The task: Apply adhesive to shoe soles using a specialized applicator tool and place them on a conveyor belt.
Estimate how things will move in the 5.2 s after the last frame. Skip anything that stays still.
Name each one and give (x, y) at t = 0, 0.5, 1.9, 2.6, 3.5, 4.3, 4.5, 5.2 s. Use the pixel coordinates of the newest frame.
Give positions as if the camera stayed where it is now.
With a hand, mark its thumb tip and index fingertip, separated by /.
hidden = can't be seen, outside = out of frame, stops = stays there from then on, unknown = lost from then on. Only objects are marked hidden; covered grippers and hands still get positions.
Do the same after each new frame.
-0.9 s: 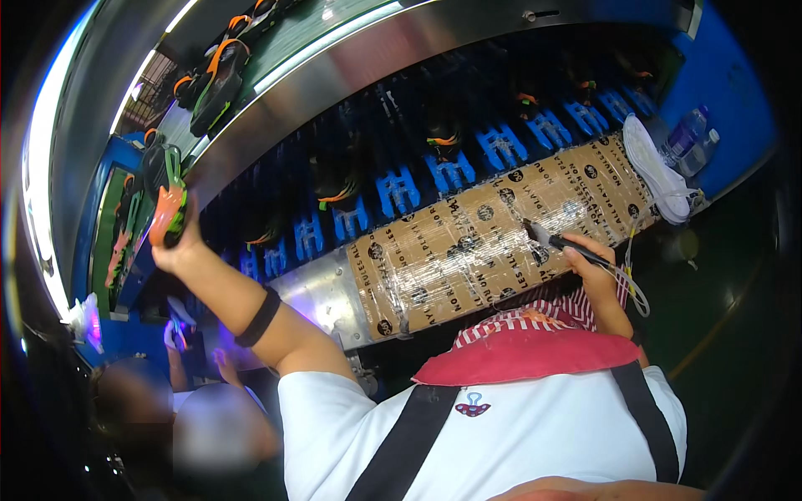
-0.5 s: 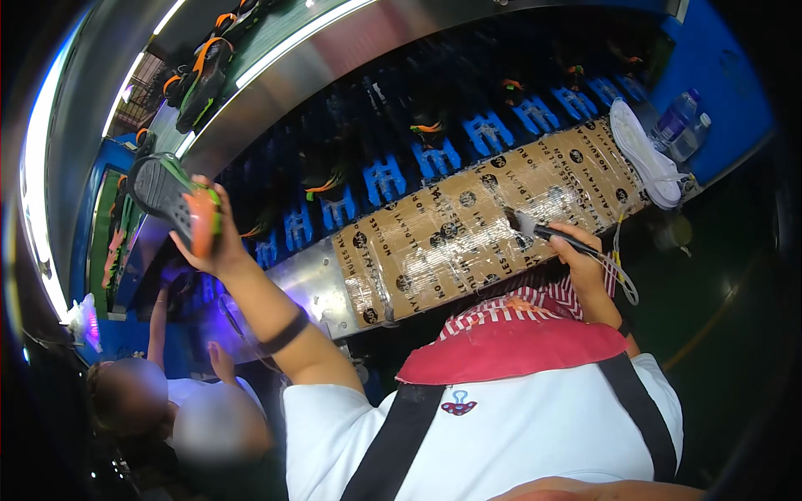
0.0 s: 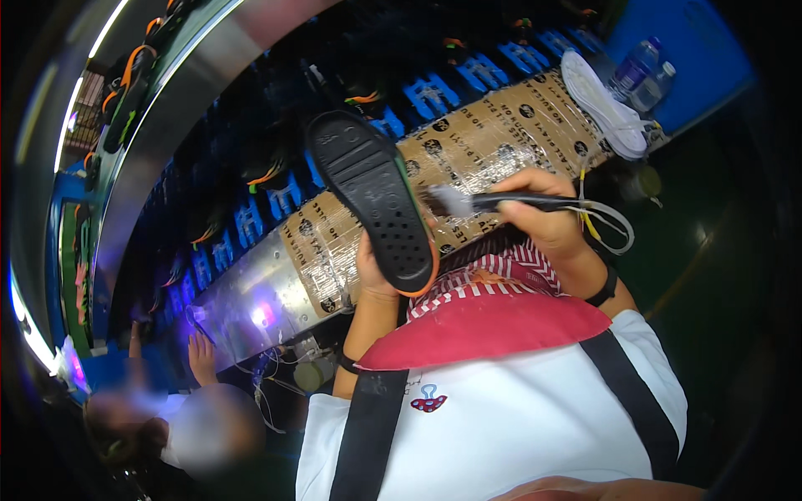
black shoe sole with orange and green trim: (373, 200) (430, 196) (392, 177) (353, 177) (403, 175) (453, 208) (449, 218) (381, 196)
black-handled glue applicator brush with tube: (501, 200) (444, 227) (446, 262) (451, 263) (452, 256) (453, 262) (460, 272) (481, 213)
left hand: (361, 221)/(402, 199) (412, 220)/(444, 210) (391, 211)/(427, 198) (346, 205)/(392, 178) (364, 195)/(389, 180) (422, 197)/(437, 197) (424, 203)/(435, 205) (337, 206)/(379, 179)
right hand: (502, 207)/(494, 191) (441, 224)/(442, 210) (444, 263)/(439, 248) (442, 275)/(431, 259) (448, 284)/(432, 267) (451, 283)/(436, 268) (457, 285)/(440, 273) (482, 225)/(474, 206)

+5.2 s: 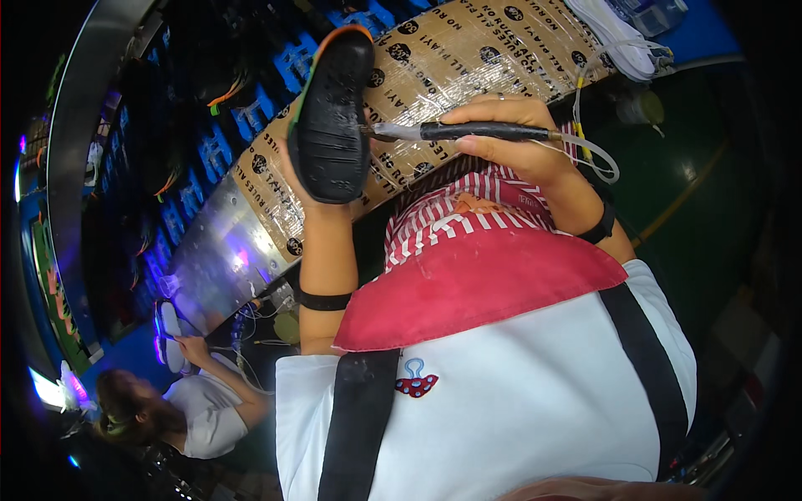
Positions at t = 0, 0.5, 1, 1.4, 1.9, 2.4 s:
black shoe sole with orange and green trim: (333, 115) (376, 122) (399, 131) (400, 126) (374, 104) (330, 91)
black-handled glue applicator brush with tube: (457, 130) (456, 104) (419, 104) (409, 116) (419, 151) (423, 150)
left hand: (281, 135)/(330, 95) (336, 151)/(396, 117) (362, 154)/(414, 131) (358, 156)/(407, 128) (340, 154)/(391, 121) (307, 131)/(368, 85)
right hand: (460, 145)/(448, 121) (439, 104)/(434, 92) (402, 104)/(405, 86) (408, 111)/(407, 91) (404, 159)/(396, 134) (414, 175)/(397, 149)

